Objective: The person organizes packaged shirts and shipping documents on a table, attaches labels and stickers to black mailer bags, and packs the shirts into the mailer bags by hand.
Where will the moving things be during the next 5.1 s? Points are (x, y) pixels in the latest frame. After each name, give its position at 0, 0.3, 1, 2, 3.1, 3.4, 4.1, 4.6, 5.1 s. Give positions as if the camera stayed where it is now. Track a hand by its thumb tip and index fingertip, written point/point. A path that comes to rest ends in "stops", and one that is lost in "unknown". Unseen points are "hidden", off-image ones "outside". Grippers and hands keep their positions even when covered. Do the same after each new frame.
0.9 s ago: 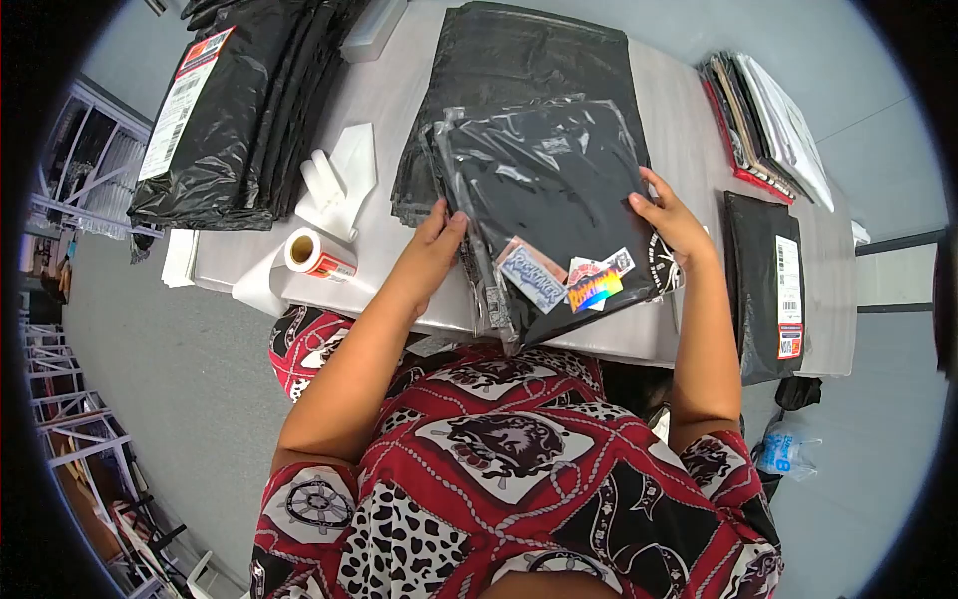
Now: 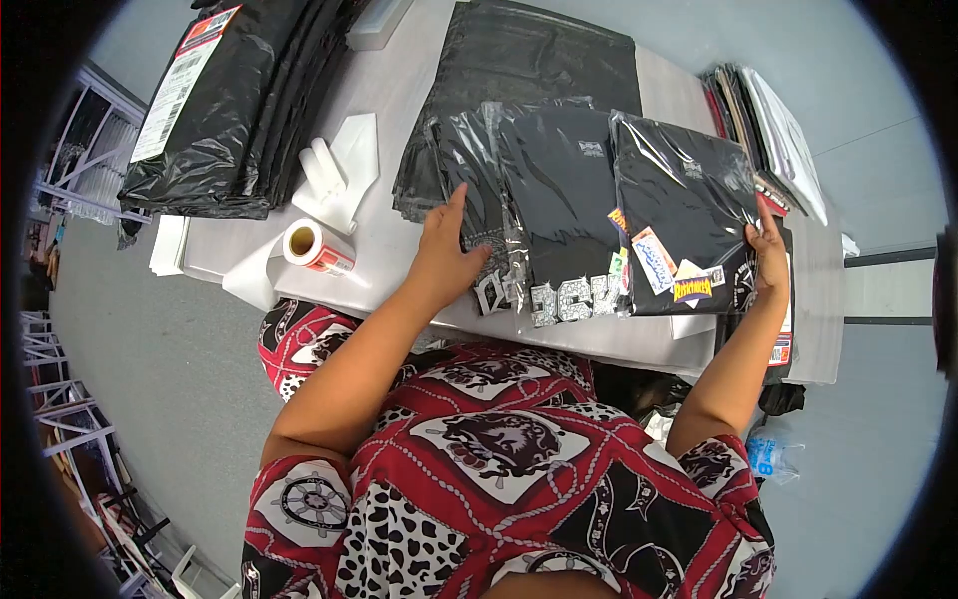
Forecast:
stack of plastic-wrapped black shirts with stickers: (596, 213) (573, 209) (549, 218) (561, 241) (561, 250) (595, 257) (556, 269) (601, 299) (563, 298)
black plastic mailer bag: (536, 67) (536, 67) (536, 67) (536, 67) (536, 67) (536, 67) (536, 67) (536, 67) (551, 91)
left hand: (484, 250)/(460, 185) (479, 231)/(448, 183) (489, 207)/(472, 192) (470, 196)/(462, 198) (474, 228)/(469, 212) (459, 228)/(441, 198) (490, 247)/(473, 207) (470, 207)/(481, 195) (473, 168)/(499, 129)
right hand: (743, 226)/(752, 195) (677, 198)/(678, 180) (612, 181)/(621, 177) (624, 257)/(621, 228) (641, 250)/(646, 226) (713, 278)/(717, 255) (647, 281)/(620, 286) (664, 358)/(640, 342) (650, 348)/(626, 342)

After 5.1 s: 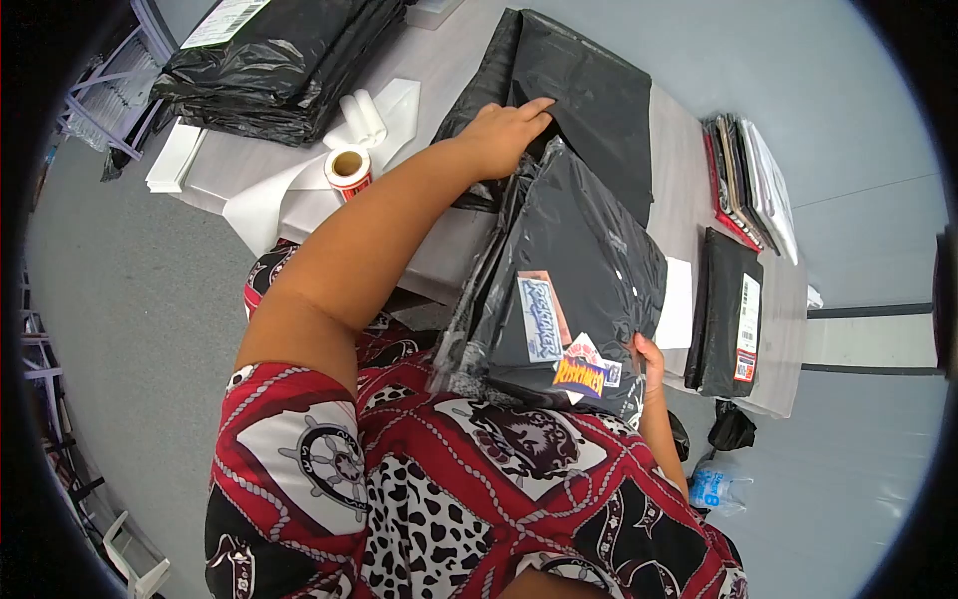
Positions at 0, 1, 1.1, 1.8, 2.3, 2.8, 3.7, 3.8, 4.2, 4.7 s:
stack of plastic-wrapped black shirts with stickers: (566, 282) (617, 228) (618, 227) (610, 223) (621, 226) (586, 234) (552, 229) (548, 227) (544, 222) (548, 216)
black plastic mailer bag: (576, 105) (566, 90) (564, 86) (563, 84) (566, 86) (548, 88) (543, 102) stops
left hand: (510, 147)/(540, 120) (509, 162)/(523, 138) (513, 160)/(525, 135) (549, 134)/(546, 117) (538, 144)/(542, 141) (499, 161)/(511, 156) (463, 117)/(447, 106) (458, 114)/(442, 104) (442, 117)/(432, 98) (437, 142)/(432, 120)
right hand: (641, 335)/(619, 329) (675, 275)/(650, 259) (671, 274)/(645, 258) (637, 300)/(637, 304) (554, 239)/(539, 178) (610, 177)/(638, 141) (627, 190)/(623, 168) (626, 191)/(619, 170) (621, 175)/(607, 156) (640, 167)/(638, 170)

